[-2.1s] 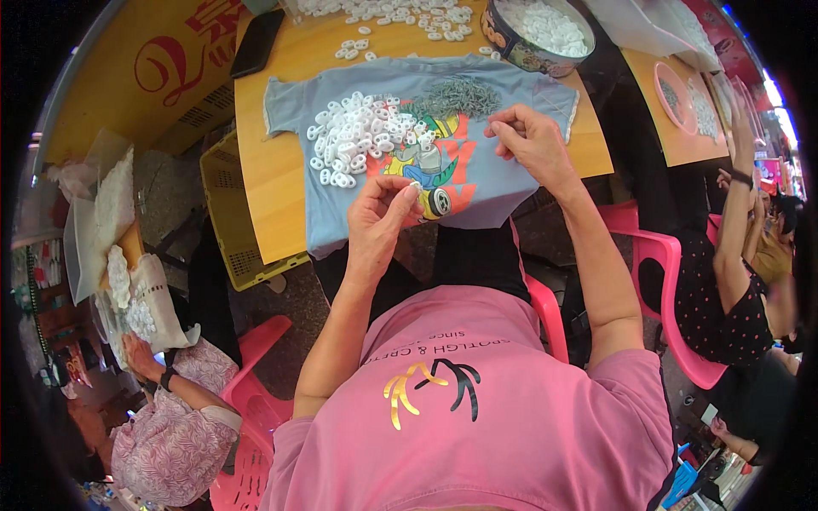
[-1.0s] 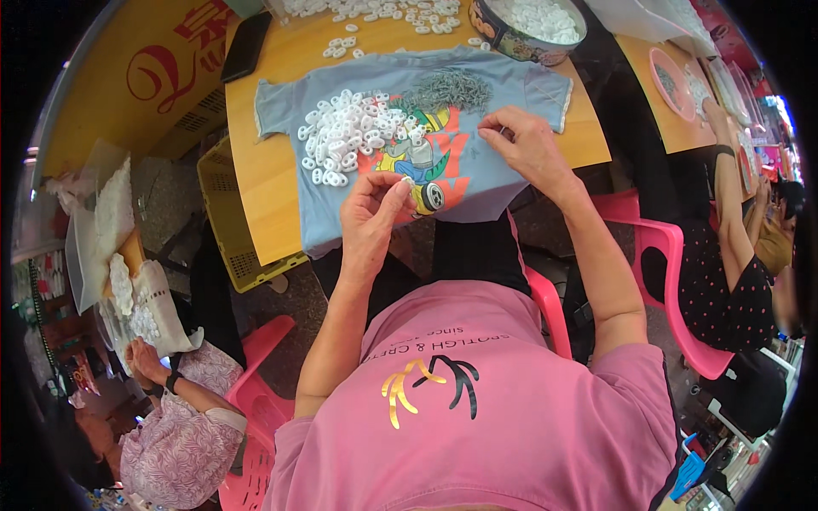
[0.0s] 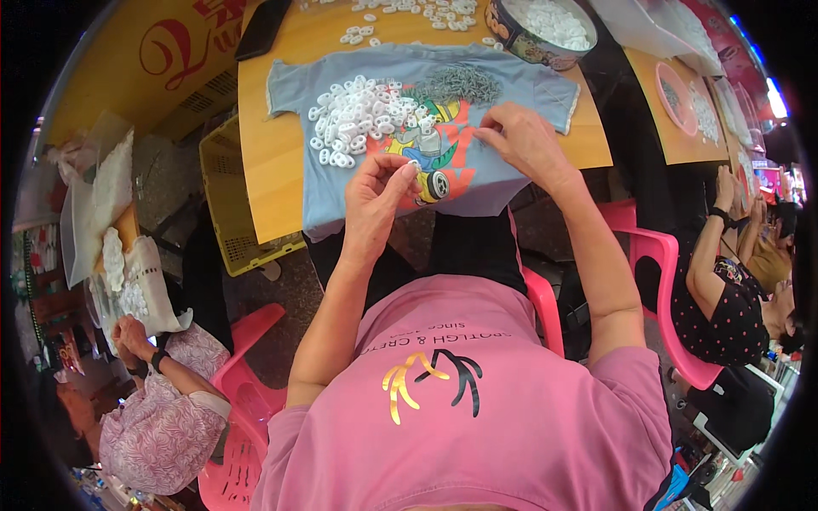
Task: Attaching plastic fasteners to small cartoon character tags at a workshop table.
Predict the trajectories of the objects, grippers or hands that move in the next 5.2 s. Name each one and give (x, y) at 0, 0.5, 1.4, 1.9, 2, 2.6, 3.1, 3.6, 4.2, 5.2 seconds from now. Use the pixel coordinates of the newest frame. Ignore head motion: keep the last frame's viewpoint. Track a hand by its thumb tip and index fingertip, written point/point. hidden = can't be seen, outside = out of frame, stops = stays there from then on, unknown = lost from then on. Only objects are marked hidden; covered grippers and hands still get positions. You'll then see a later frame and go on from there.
small white plastic fastener insert: (415, 165) (415, 162) (416, 151) (407, 149) (407, 149) (404, 150) (403, 150) (396, 154) (392, 165) (413, 191)
small grey metal spring: hidden hidden (429, 141) (416, 140) (415, 140) (410, 145) (409, 145) hidden hidden hidden
left hand: (410, 168)/(409, 164) (413, 166)/(410, 161) (413, 156)/(409, 153) (404, 156)/(401, 150) (404, 156)/(401, 150) (402, 160)/(397, 153) (401, 160)/(396, 153) (396, 160)/(393, 156) (390, 171)/(388, 166) (412, 199)/(412, 198)
right hand: (484, 131)/(493, 126) (485, 123)/(492, 117) (446, 138)/(436, 135) (432, 135)/(421, 140) (432, 136)/(421, 141) (425, 138)/(416, 141) (423, 139)/(415, 140) (409, 149)/(405, 151) (414, 162)/(409, 158) (427, 192)/(429, 189)

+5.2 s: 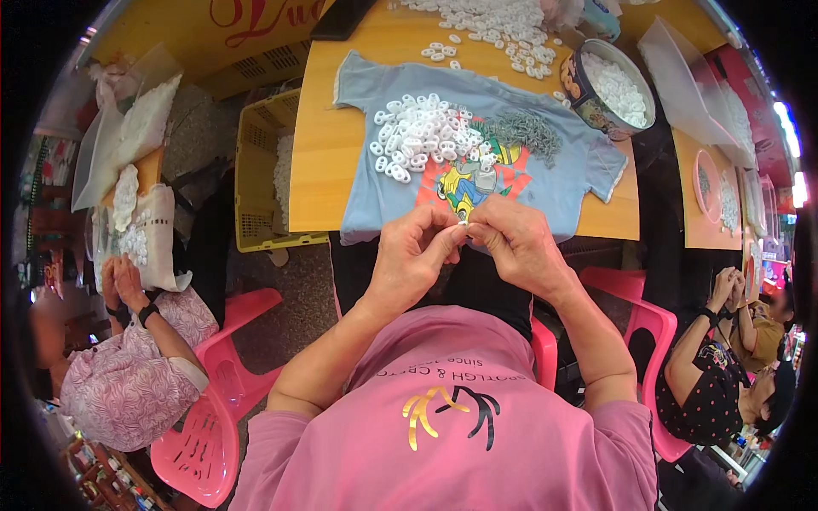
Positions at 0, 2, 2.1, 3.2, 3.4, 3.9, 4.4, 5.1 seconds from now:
small white plastic fastener insert: (463, 224) (412, 185) (415, 186) (431, 189) (427, 191) hidden hidden hidden
white oval plastic fastener shell: hidden (432, 176) (434, 176) (438, 181) (433, 187) (436, 198) (422, 227) hidden
left hand: (460, 231)/(459, 229) (410, 192)/(411, 192) (413, 192)/(414, 193) (430, 196)/(431, 199) (426, 197)/(428, 199) (432, 206)/(444, 185) (430, 239)/(446, 225) (263, 158)/(236, 143)
right hand: (476, 229)/(479, 226) (450, 173)/(435, 172) (453, 173)/(437, 172) (447, 192)/(445, 177) (446, 196)/(445, 182) (453, 198)/(450, 165) (439, 230)/(444, 172) (493, 175)/(492, 166)

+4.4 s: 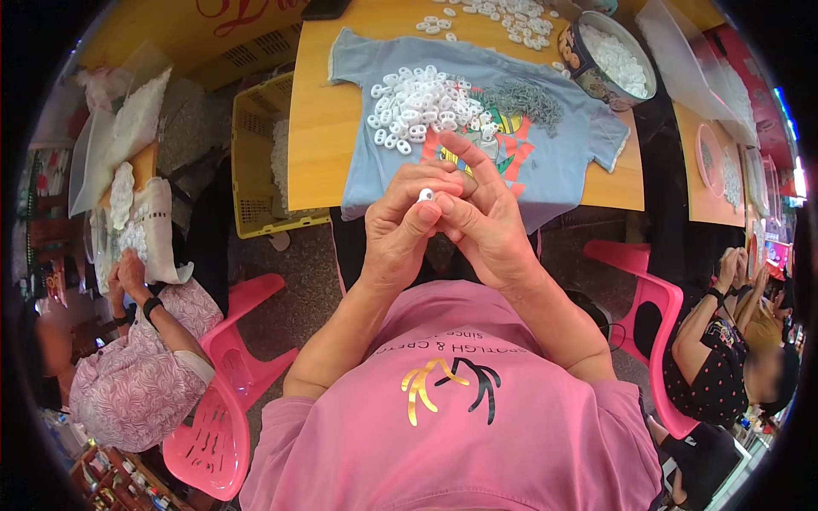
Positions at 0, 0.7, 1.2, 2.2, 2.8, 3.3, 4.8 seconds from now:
small white plastic fastener insert: hidden hidden hidden hidden (484, 137) (485, 152) (470, 185)
left hand: (434, 207)/(450, 192) (259, 138)/(230, 126) (422, 183)/(423, 162) (432, 192)/(436, 179) (433, 189)/(437, 178) (468, 165)/(472, 146) (466, 184)/(465, 180)
right hand: (444, 197)/(446, 141) (495, 143)/(494, 135) (467, 137)/(472, 131) (494, 136)/(496, 123) (489, 137)/(493, 128) (498, 152)/(487, 145) (537, 168)/(539, 161)

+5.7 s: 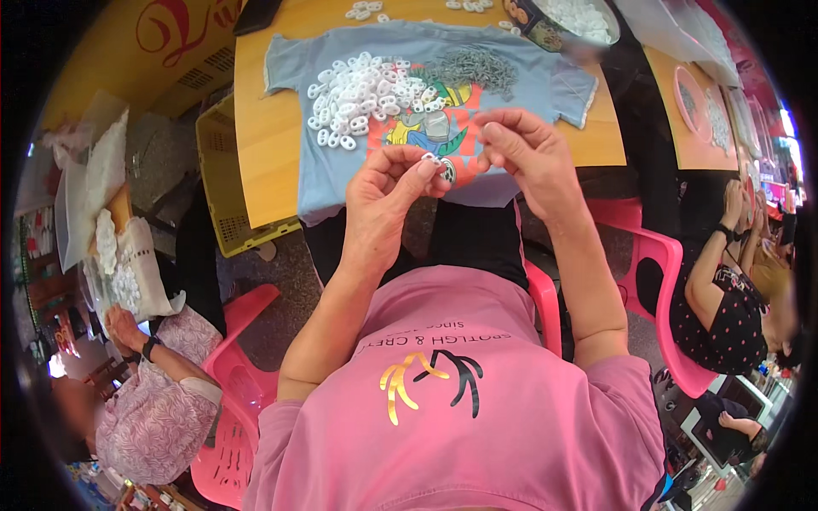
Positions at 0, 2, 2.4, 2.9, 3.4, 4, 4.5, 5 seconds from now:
small white plastic fastener insert: (431, 158) (408, 174) (373, 167) (378, 155) (383, 153) (400, 157) stops
white oval plastic fastener shell: hidden hidden hidden (408, 118) (411, 137) (419, 140) stops
left hand: (427, 161)/(427, 156) (408, 180)/(409, 181) (372, 172)/(375, 174) (377, 161)/(382, 160) (382, 160)/(385, 150) (403, 166)/(400, 158) stops
right hand: (493, 129)/(477, 117) (422, 171)/(423, 170) (398, 110)/(402, 100) (417, 112)/(410, 108) (425, 131)/(415, 121) (440, 133)/(436, 137) (441, 146)/(435, 141) (441, 148)/(435, 136)

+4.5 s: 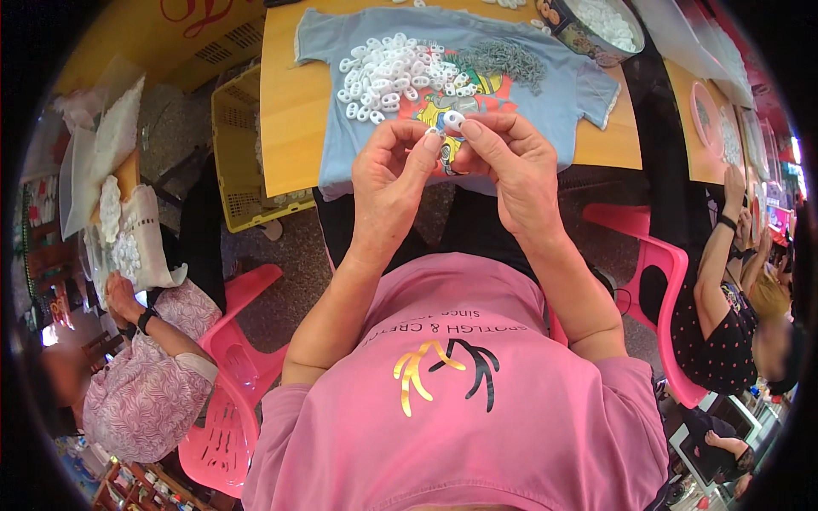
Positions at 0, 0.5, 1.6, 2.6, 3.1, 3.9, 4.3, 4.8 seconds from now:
white oval plastic fastener shell: (454, 120) (456, 122) (472, 115) (454, 125) (444, 128) (417, 161) (409, 165) (288, 141)
left hand: (434, 140)/(433, 134) (439, 141)/(437, 136) (437, 147)/(443, 141) (439, 138)/(439, 137) (438, 141)/(436, 143) (421, 172)/(444, 146) (420, 177)/(437, 155) (305, 143)/(297, 120)
right hand: (476, 127)/(469, 122) (476, 129)/(469, 117) (481, 119)/(467, 101) (468, 135)/(457, 115) (459, 139)/(449, 119) (438, 158)/(431, 113) (431, 166)/(435, 115) (449, 134)/(440, 119)

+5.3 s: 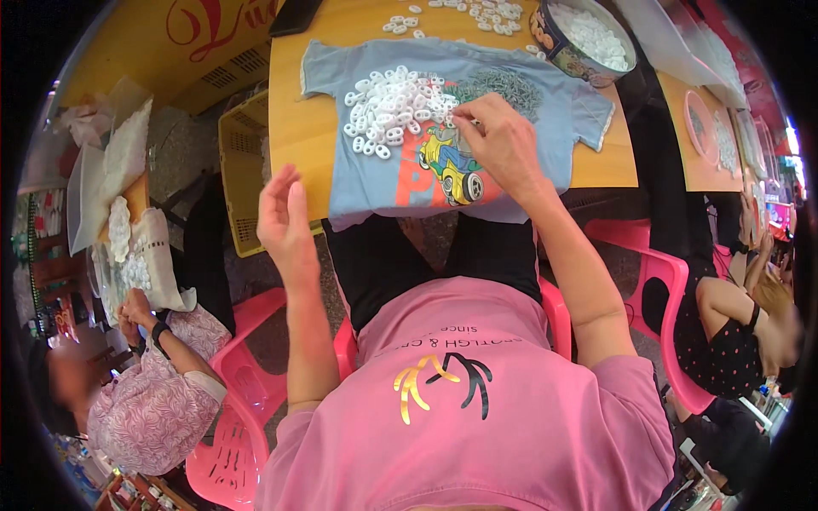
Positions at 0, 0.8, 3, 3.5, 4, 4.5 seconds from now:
left hand: (298, 186)/(286, 167) (419, 186)/(427, 172) (457, 174)/(455, 171) stops
right hand: (460, 121)/(464, 113) (454, 124)/(459, 117) (475, 178)/(470, 170) (510, 132)/(509, 125) (526, 153)/(528, 147) (500, 174)/(501, 166)

